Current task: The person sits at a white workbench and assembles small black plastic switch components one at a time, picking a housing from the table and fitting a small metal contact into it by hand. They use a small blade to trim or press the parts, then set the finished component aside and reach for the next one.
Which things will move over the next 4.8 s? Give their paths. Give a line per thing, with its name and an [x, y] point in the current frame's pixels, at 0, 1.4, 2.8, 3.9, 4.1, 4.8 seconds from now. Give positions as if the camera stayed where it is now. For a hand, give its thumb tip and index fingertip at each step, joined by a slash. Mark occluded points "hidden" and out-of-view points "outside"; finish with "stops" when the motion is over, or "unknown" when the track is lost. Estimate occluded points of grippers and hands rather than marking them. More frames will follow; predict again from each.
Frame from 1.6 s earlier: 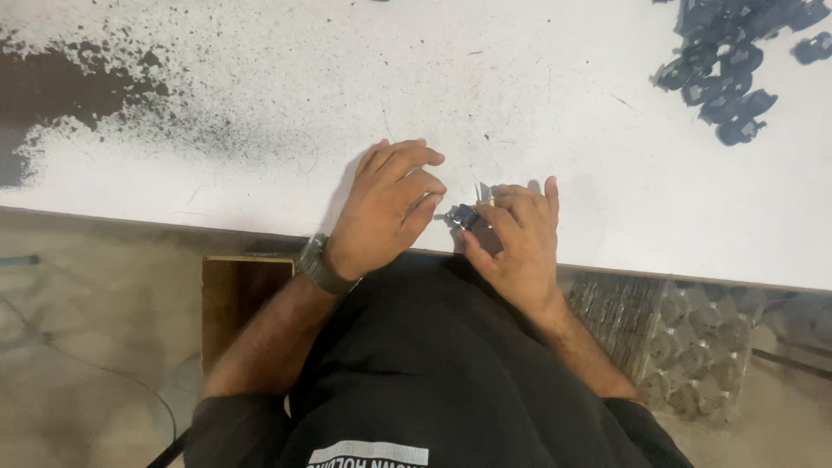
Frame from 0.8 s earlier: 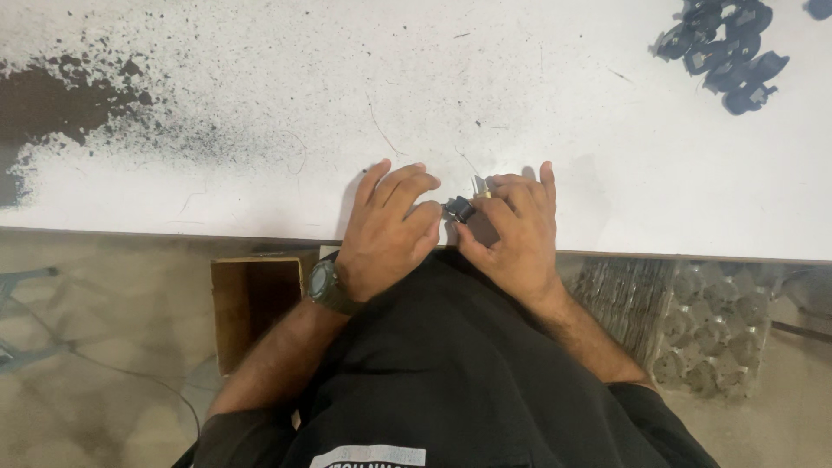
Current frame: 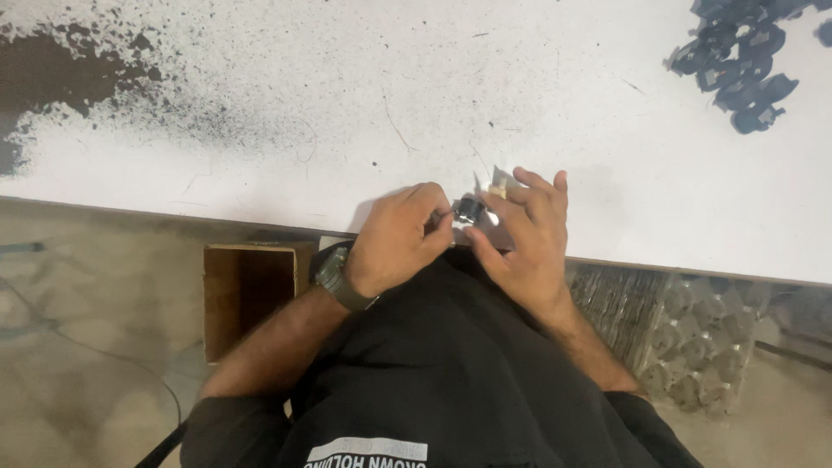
small blade with taped handle: [498, 185] [580, 174] [511, 187] [503, 222] [492, 232] [491, 238]
black plastic switch component: hidden outside [477, 189] [479, 204] stops
left hand: [449, 218]/[440, 212] outside [462, 213]/[470, 201] [462, 218]/[463, 205] [461, 219]/[464, 207] [464, 227]/[466, 216]
right hand: [478, 232]/[488, 206] [582, 183]/[596, 170] [491, 220]/[502, 207] [496, 231]/[514, 217] [485, 233]/[495, 224] [484, 233]/[492, 228]

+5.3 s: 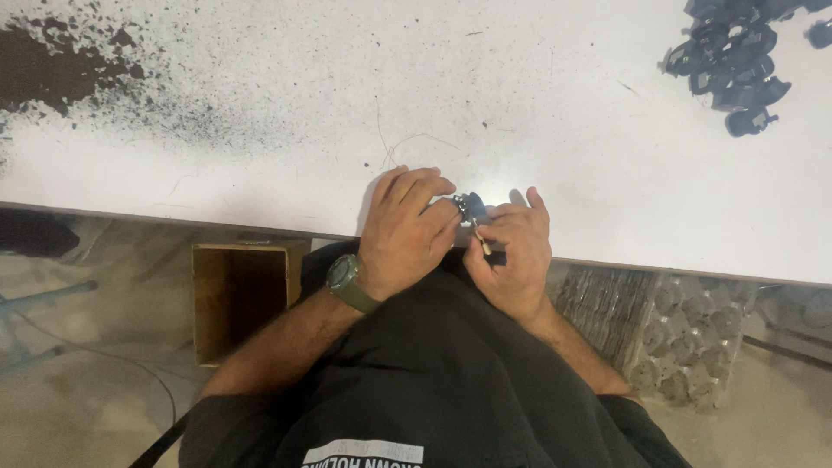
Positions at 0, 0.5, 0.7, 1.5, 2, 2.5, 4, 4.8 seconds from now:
small blade with taped handle: [481, 239] [480, 239] [479, 236] [494, 182] [496, 191] [487, 194] [487, 232] [489, 223]
right hand: [474, 236]/[484, 233] [475, 235]/[482, 236] [474, 234]/[481, 232] [473, 221]/[486, 197] [472, 228]/[488, 207] [471, 233]/[480, 211] [482, 230]/[492, 223] [486, 224]/[491, 219]

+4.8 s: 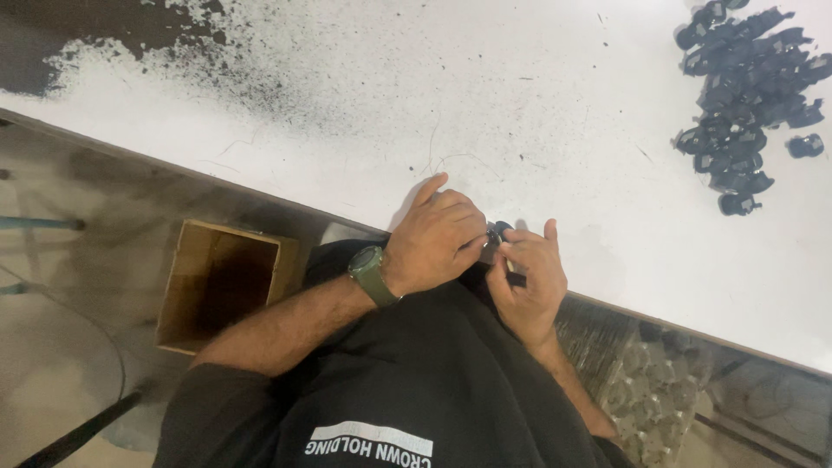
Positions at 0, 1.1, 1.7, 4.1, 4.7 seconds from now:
small blade with taped handle: [503, 252] [672, 160] [567, 187] [553, 194] [553, 194]
pile of black switch components: [746, 97] [746, 97] [746, 97] hidden outside
left hand: [481, 243]/[479, 234] [378, 227]/[362, 229] [381, 200]/[371, 163] [326, 215]/[312, 202] [384, 182]/[372, 170]
right hand: [499, 253]/[507, 248] [670, 181]/[664, 170] [557, 224]/[575, 176] unknown

